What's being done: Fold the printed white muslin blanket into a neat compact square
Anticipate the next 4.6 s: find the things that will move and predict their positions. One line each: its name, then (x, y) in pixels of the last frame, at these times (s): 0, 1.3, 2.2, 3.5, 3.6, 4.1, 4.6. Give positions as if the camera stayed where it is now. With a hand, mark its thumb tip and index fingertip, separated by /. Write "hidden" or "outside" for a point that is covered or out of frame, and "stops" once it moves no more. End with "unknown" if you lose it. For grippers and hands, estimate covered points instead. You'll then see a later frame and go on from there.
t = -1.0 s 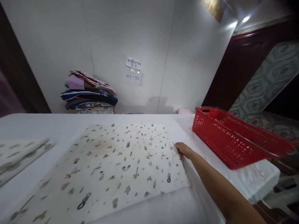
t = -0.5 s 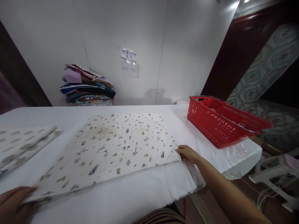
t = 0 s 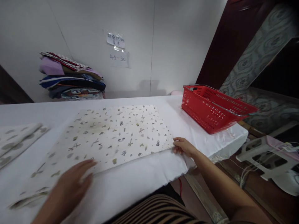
white muslin blanket with small animal and leaf print: (107, 134) (112, 137) (110, 135) (113, 134) stops
right hand: (173, 143)/(171, 142) (176, 147)/(173, 139) (175, 145)/(175, 148) (174, 144)/(175, 147) (174, 145)/(175, 147) (175, 144)/(175, 144) (175, 141)/(175, 144)

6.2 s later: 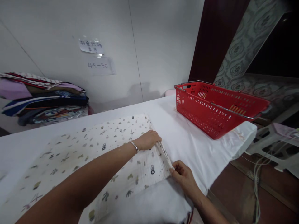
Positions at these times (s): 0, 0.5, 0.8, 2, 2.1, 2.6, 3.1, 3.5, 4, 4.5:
white muslin blanket with small animal and leaf print: (93, 152) (93, 149) (93, 150) (93, 147) (93, 147) (93, 145) (93, 145) (92, 144) (92, 149) (90, 151)
left hand: (158, 141)/(161, 144) (156, 141)/(157, 144) (155, 143)/(158, 144) (155, 143)/(159, 141) (155, 143)/(158, 141) (154, 143)/(157, 142) (155, 140)/(156, 141) (155, 141)/(158, 139) (158, 148)/(159, 145) (159, 148)/(158, 145)
right hand: (170, 169)/(173, 172) (170, 169)/(173, 172) (170, 169)/(172, 172) (170, 169)/(172, 171) (170, 169)/(172, 172) (170, 169)/(172, 172) (169, 170)/(172, 172) (169, 170)/(173, 172) (179, 179)/(181, 179) (158, 147)/(158, 147)

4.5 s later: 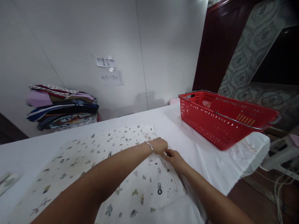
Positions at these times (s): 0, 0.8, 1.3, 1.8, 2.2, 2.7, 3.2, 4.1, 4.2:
white muslin blanket with small animal and leaf print: (98, 157) (105, 158) (106, 155) (107, 150) (107, 149) (106, 150) (116, 158) (84, 197) (83, 197)
left hand: (164, 157)/(162, 154) (156, 130)/(151, 127) (150, 127)/(149, 124) unknown
right hand: (163, 156)/(162, 156) (163, 160)/(165, 163) (163, 162)/(162, 164) (163, 162)/(162, 165) (163, 162)/(163, 164) (163, 162)/(164, 164) (164, 157)/(164, 161) (152, 200)/(148, 200) (153, 200)/(148, 200)

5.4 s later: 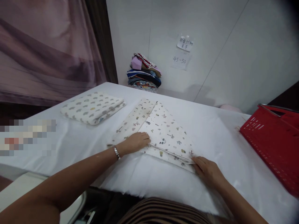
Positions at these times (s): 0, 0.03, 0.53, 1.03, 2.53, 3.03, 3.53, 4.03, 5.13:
white muslin blanket with small animal and leaf print: (156, 131) (156, 131) (157, 132) (157, 131) (161, 137) (161, 139) (162, 136) stops
right hand: (196, 165)/(190, 161) (196, 165)/(190, 161) (196, 158)/(191, 156) (195, 158)/(190, 157) (212, 154)/(209, 155) (204, 161)/(200, 163) (204, 162)/(199, 162) (203, 162)/(197, 163) (202, 164)/(199, 167)

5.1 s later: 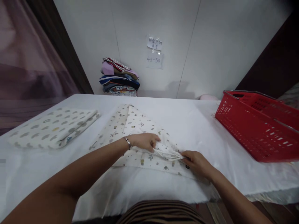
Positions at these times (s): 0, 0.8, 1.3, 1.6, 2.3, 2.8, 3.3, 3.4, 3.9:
white muslin blanket with small animal and leaf print: (139, 141) (136, 141) (136, 146) (136, 145) (137, 145) (139, 144) (139, 144) stops
left hand: (154, 152)/(153, 151) (149, 159)/(146, 164) (149, 147)/(146, 150) (151, 145)/(147, 146) (151, 144)/(154, 141) (164, 138)/(163, 140) (175, 143)/(178, 143) (174, 143)/(177, 140) (144, 140)/(151, 136)
right hand: (183, 159)/(181, 162) (182, 161)/(178, 162) (182, 157)/(180, 160) (185, 149)/(183, 151) (185, 157)/(185, 159) (185, 150)/(179, 147) (176, 147)/(172, 136) (176, 145)/(173, 140) (175, 145)/(175, 146)

